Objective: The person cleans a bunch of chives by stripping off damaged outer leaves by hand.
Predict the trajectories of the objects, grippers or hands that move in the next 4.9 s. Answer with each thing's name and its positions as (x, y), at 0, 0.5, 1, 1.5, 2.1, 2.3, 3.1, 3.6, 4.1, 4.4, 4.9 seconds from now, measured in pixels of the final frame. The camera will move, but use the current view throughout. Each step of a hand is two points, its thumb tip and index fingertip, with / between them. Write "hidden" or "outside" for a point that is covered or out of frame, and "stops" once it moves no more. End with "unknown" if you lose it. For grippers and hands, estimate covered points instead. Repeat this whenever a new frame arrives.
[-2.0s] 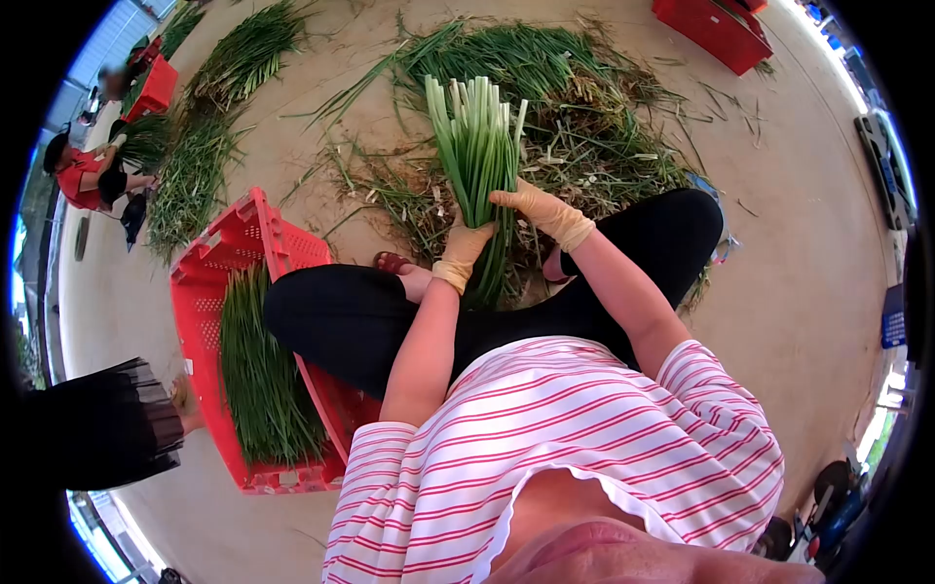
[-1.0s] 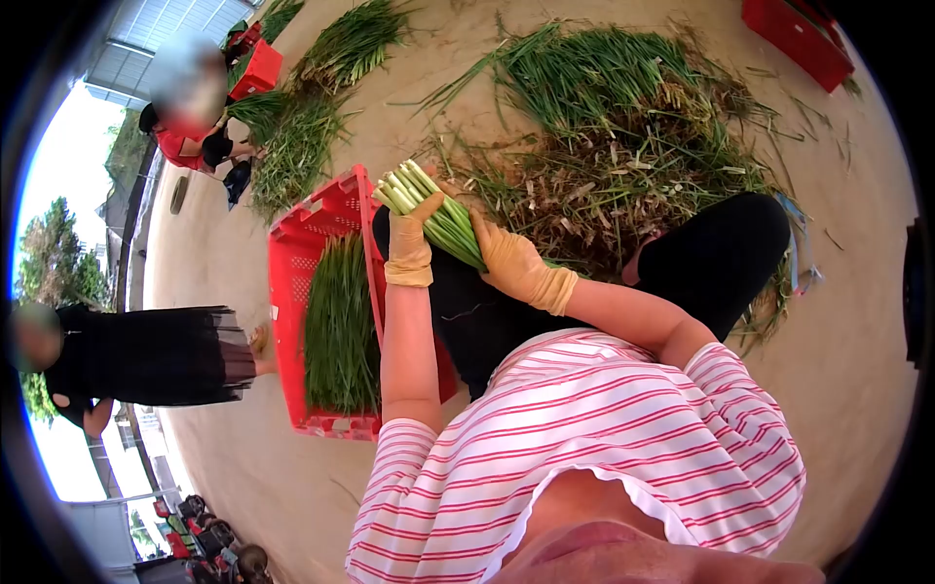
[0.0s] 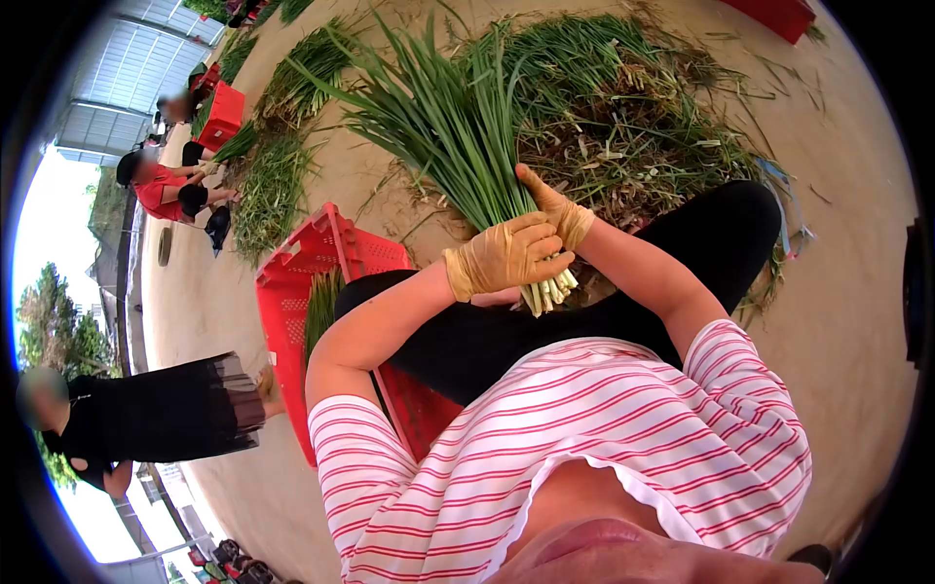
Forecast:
bunch of green chives: (470, 168) (511, 146) (515, 150) (514, 184) (511, 179) (506, 180) (441, 168) (488, 157) (506, 177) stops
left hand: (539, 267)/(566, 259) (482, 239)/(450, 204) (552, 225)/(558, 217) (543, 229)/(558, 219) (544, 225)/(551, 219) (534, 215)/(544, 210) (478, 201)/(482, 185) (523, 201)/(532, 186) (527, 220)/(543, 216) (526, 223)/(543, 218) (534, 220)/(542, 220)
right hand: (513, 166)/(476, 182) (517, 176)/(500, 176) (511, 172)/(513, 149) (546, 172)/(552, 183) (539, 187)/(542, 193) (541, 196)/(545, 201) (555, 266)/(557, 266) (549, 156)/(548, 160) (553, 205)/(563, 204) (541, 217)/(554, 217) (542, 224)/(547, 224)

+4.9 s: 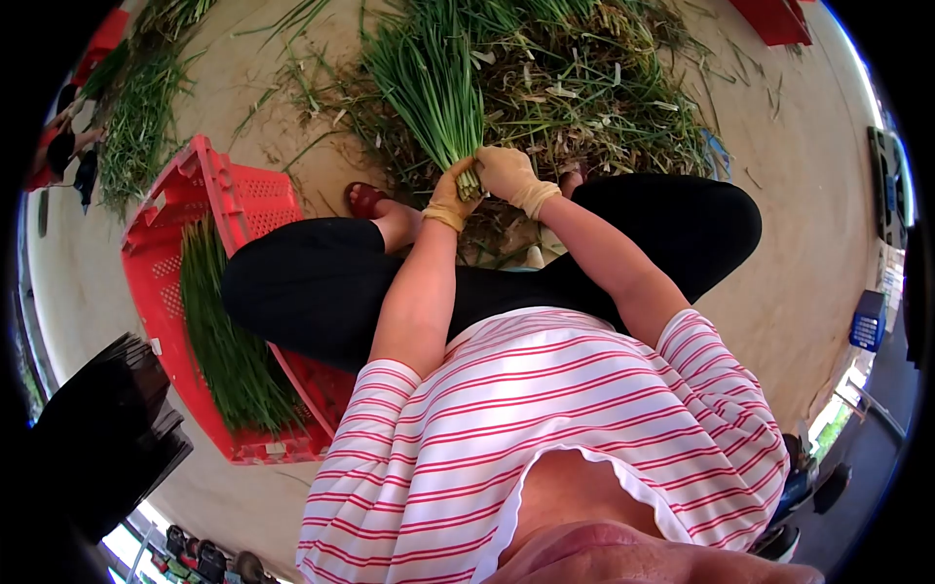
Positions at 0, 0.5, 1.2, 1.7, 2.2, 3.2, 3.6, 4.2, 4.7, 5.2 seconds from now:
left hand: (465, 156)/(474, 156) (461, 159)/(475, 156) (455, 151)/(471, 149) (464, 152)/(473, 150) (444, 151)/(466, 142) (448, 161)/(473, 151) stops
right hand: (478, 164)/(483, 163) (480, 132)/(479, 138) (466, 160)/(466, 148) (525, 95)/(515, 93) (475, 149)/(476, 138) (468, 128)/(466, 125) (466, 148)/(460, 141) (471, 158)/(468, 152) (535, 98)/(533, 86) (461, 172)/(453, 143)

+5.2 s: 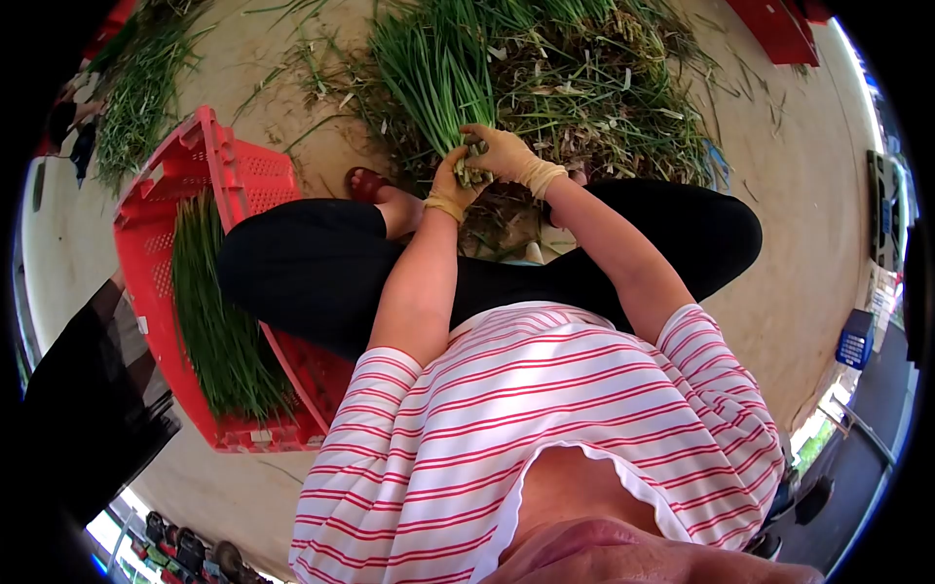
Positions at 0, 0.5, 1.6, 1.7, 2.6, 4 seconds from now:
bunch of green chives: (443, 88) (441, 92) (443, 85) (445, 82) (390, 55) (443, 72)
left hand: (460, 147)/(474, 143) (459, 151)/(472, 147) (469, 151)/(482, 151) (469, 154)/(478, 155) (368, 215)/(372, 182) (398, 237)/(406, 202)
right hand: (470, 161)/(463, 132) (472, 148)/(471, 141) (486, 158)/(487, 150) (485, 161)/(486, 158) (564, 14)/(529, 16) (539, 19)/(523, 24)

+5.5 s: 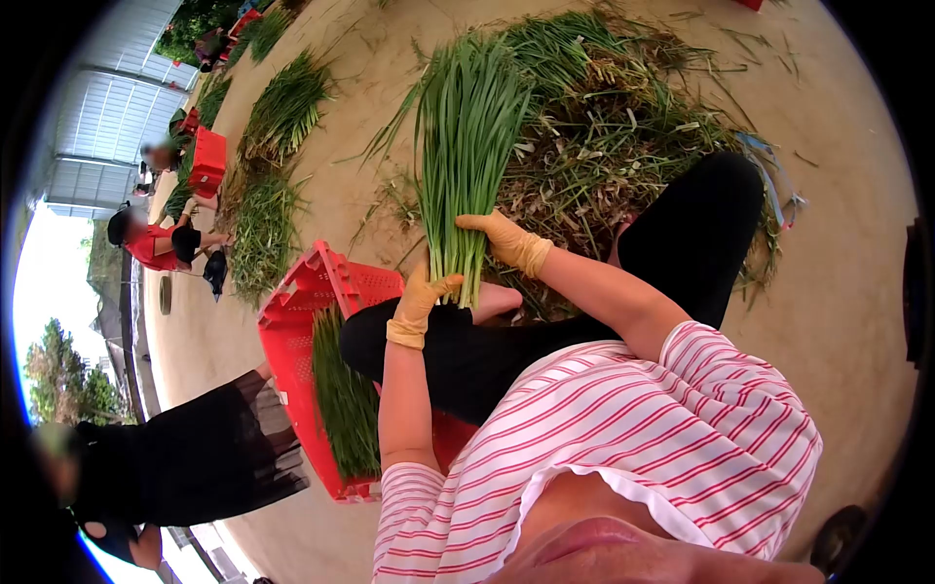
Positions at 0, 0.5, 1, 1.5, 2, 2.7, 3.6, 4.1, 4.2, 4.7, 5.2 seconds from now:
bunch of green chives: (463, 168) (440, 183) (441, 178) (447, 173) (456, 179) (447, 189) (484, 189) (493, 193) (495, 197) (501, 198) (488, 156)
left hand: (462, 279)/(448, 245) (476, 285)/(478, 271) (458, 292)/(468, 269) (462, 294)/(471, 270) (468, 301)/(477, 277) (464, 291)/(471, 269) (526, 231)/(538, 230) (528, 236)/(538, 235) (528, 233)/(538, 232) (538, 244)/(546, 246) (547, 254)/(538, 233)
right hand: (458, 220)/(444, 205) (456, 250)/(445, 227) (467, 277)/(454, 259) (541, 62)/(526, 61) (495, 109)/(488, 99) (481, 151)/(474, 129) (516, 141)/(520, 138) (491, 145)/(487, 146) (489, 148)/(486, 144) (555, 171)/(570, 142) (521, 167)/(504, 173)

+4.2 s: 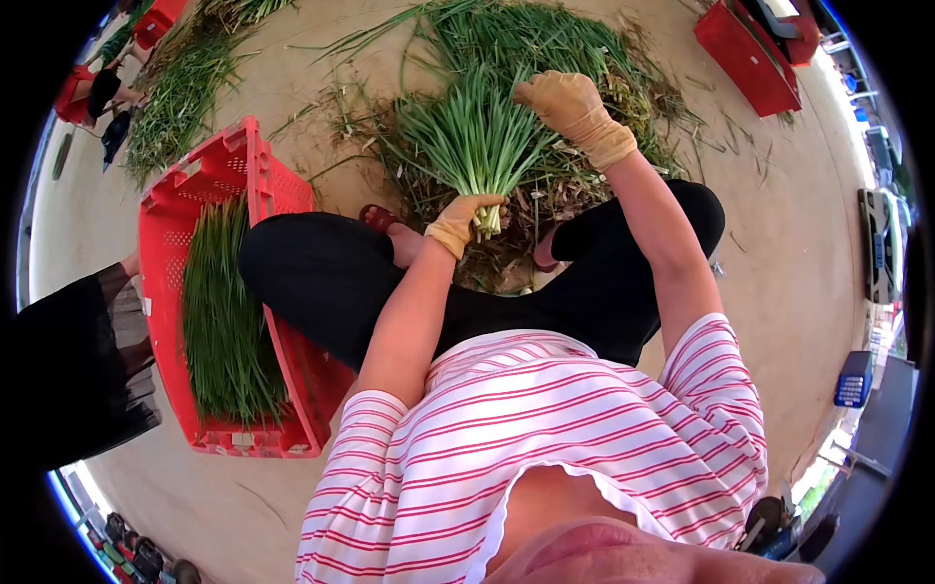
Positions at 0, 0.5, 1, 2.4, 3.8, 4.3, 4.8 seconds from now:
bunch of green chives: (479, 146) (479, 149) (500, 104) (337, 261) (334, 236) (335, 249) (336, 249)
left hand: (497, 196)/(506, 198) (498, 210)/(503, 215) (515, 225)/(510, 200) (349, 406)/(341, 393) (368, 406)/(359, 384) (365, 404)/(357, 388) unknown
right hand: (524, 97)/(521, 93) (555, 151)/(576, 132) (525, 130)/(502, 128) (523, 163)/(511, 174) (503, 170)/(489, 168) (496, 161)/(483, 163) (477, 171)/(467, 173)

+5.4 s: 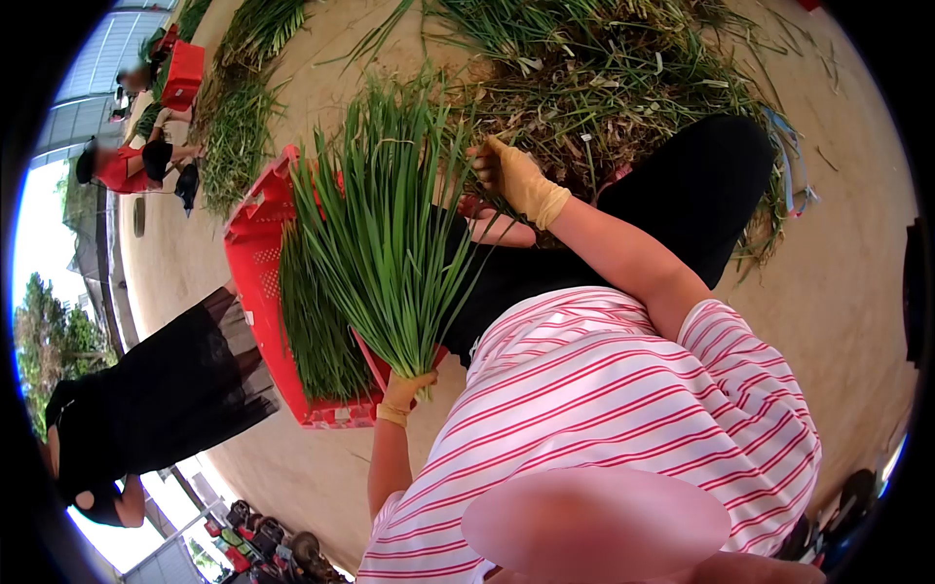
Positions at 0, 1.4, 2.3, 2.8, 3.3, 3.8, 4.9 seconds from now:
right hand: (483, 140)/(471, 155) (420, 197)/(433, 207) (428, 206)/(427, 211) (443, 191)/(447, 199) (423, 116)/(421, 124) (486, 96)/(497, 91) (413, 183)/(416, 171)

